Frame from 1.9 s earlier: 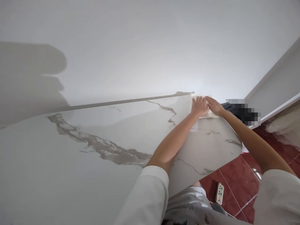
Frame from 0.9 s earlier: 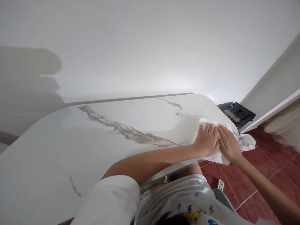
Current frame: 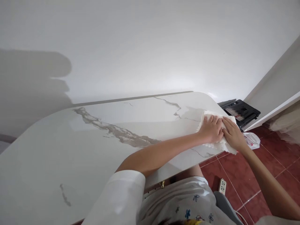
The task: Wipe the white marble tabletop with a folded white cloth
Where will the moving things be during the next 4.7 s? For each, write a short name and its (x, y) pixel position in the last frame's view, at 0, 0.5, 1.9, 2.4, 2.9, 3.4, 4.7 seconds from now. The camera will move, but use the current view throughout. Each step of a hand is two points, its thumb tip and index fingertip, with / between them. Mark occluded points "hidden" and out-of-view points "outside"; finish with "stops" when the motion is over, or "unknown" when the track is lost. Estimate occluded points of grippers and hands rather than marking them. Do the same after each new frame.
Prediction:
folded white cloth: (217, 132) (202, 107) (214, 128) (190, 147) (57, 207) outside (75, 117)
left hand: (222, 129)/(220, 119) (204, 104)/(203, 99) (218, 127)/(215, 116) (193, 148)/(192, 132) (57, 190)/(73, 161) outside (67, 111)/(78, 105)
right hand: (222, 127)/(219, 118) (205, 103)/(202, 98) (219, 124)/(214, 116) (196, 143)/(193, 130) (57, 203)/(76, 164) outside (70, 113)/(76, 105)

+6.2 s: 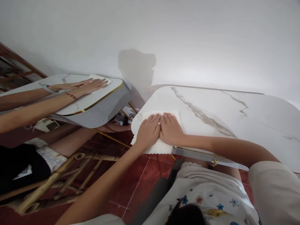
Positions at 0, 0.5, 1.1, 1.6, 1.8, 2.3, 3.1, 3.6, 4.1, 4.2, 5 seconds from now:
folded white cloth: (157, 131) (162, 110) (164, 93) (164, 93) (158, 98) (144, 118) (164, 108) (166, 93) (175, 90) (176, 91) (166, 113)
left hand: (158, 124)/(160, 116) (162, 103)/(166, 99) (164, 88)/(168, 89) (163, 87)/(166, 86) (157, 92)/(161, 90) (143, 112)/(147, 107) (164, 101)/(166, 98) (166, 88)/(169, 88) (175, 86)/(177, 88) (176, 87)/(178, 89) (165, 106)/(169, 102)
right hand: (158, 127)/(160, 116) (163, 105)/(165, 99) (165, 90)/(165, 87) (163, 89)/(166, 85) (157, 93)/(160, 88) (143, 114)/(146, 105) (163, 104)/(165, 96) (167, 90)/(167, 86) (176, 88)/(176, 84) (177, 88)/(177, 84) (166, 110)/(169, 101)

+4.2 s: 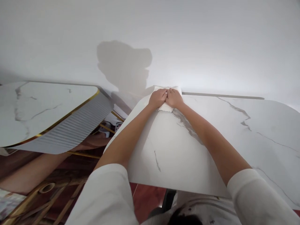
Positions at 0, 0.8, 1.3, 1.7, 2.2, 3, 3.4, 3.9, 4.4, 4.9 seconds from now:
folded white cloth: (167, 99) (154, 130) (150, 153) (166, 133) (166, 108) (173, 98) (175, 105) (167, 126) (160, 157) (175, 132)
left hand: (166, 94)/(168, 96) (153, 123)/(158, 116) (149, 144)/(155, 131) (165, 126)/(169, 119) (166, 103)/(170, 102) (172, 93)/(175, 95) (175, 99)/(179, 99) (165, 119)/(171, 112) (160, 149)/(163, 133) (175, 124)/(177, 117)
right hand: (167, 96)/(167, 90) (154, 127)/(157, 114) (150, 150)/(152, 132) (165, 130)/(167, 117) (166, 105)/(167, 98) (173, 95)/(173, 91) (175, 102)/(177, 94) (166, 123)/(170, 111) (161, 155)/(163, 134) (175, 129)/(175, 116)

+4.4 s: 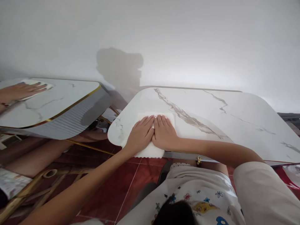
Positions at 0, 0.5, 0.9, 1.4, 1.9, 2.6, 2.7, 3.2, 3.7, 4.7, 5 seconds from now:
folded white cloth: (152, 134) (166, 117) (168, 101) (167, 93) (175, 95) (170, 111) (168, 116) (164, 132) (176, 113) (176, 94) (179, 93)
left hand: (152, 127)/(156, 117) (166, 110)/(168, 106) (166, 95)/(170, 96) (166, 88)/(169, 89) (174, 90)/(176, 90) (169, 104)/(173, 102) (167, 109)/(170, 105) (164, 124)/(166, 116) (176, 107)/(179, 105) (176, 88)/(179, 91) (179, 88)/(181, 90)
right hand: (153, 132)/(156, 117) (166, 114)/(166, 105) (168, 98)/(167, 95) (168, 89)/(167, 86) (175, 91)/(174, 87) (170, 107)/(171, 100) (168, 112)/(170, 103) (166, 128)/(166, 116) (177, 110)/(176, 102) (176, 91)/(176, 88) (179, 90)/(178, 88)

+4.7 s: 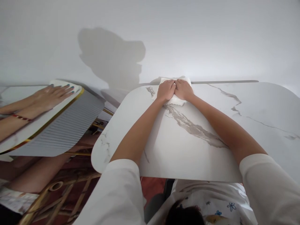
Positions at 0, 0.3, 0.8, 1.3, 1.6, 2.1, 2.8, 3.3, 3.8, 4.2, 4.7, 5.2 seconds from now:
folded white cloth: (175, 91) (178, 90) (181, 93) (180, 105) (178, 117) (171, 145) (179, 119) (177, 95) (182, 89) (187, 93) (185, 119) (183, 144)
left hand: (173, 84)/(177, 86) (177, 83)/(180, 85) (181, 87)/(183, 88) (179, 98)/(182, 98) (178, 110)/(181, 109) (171, 134)/(174, 123) (178, 110)/(183, 107) (175, 87)/(181, 86) (182, 81)/(186, 83) (188, 86)/(192, 86) (186, 110)/(188, 104) (184, 134)/(186, 122)
right hand: (174, 87)/(173, 84) (178, 86)/(177, 82) (182, 89)/(180, 83) (180, 101)/(179, 93) (179, 112)/(178, 102) (174, 140)/(173, 123) (180, 114)/(179, 103) (177, 90)/(177, 85) (183, 84)/(182, 81) (189, 89)/(189, 82) (186, 115)/(187, 103) (185, 141)/(186, 124)

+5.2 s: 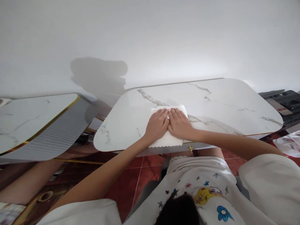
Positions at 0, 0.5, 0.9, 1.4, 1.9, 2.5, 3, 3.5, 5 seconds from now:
folded white cloth: (168, 126) (174, 117) (173, 101) (172, 90) (175, 88) (177, 99) (176, 118) (175, 117) (176, 89)
left hand: (167, 117)/(170, 110) (174, 109)/(177, 106) (173, 94)/(176, 93) (171, 84)/(173, 84) (175, 81)/(178, 82) (175, 94)/(178, 93) (174, 111)/(178, 106) (174, 109)/(177, 106) (174, 82)/(177, 84)
right hand: (168, 122)/(169, 111) (175, 113)/(175, 104) (173, 97)/(173, 92) (171, 86)/(171, 84) (176, 84)/(176, 80) (176, 96)/(176, 90) (175, 115)/(174, 105) (176, 113)/(174, 104) (175, 85)/(175, 82)

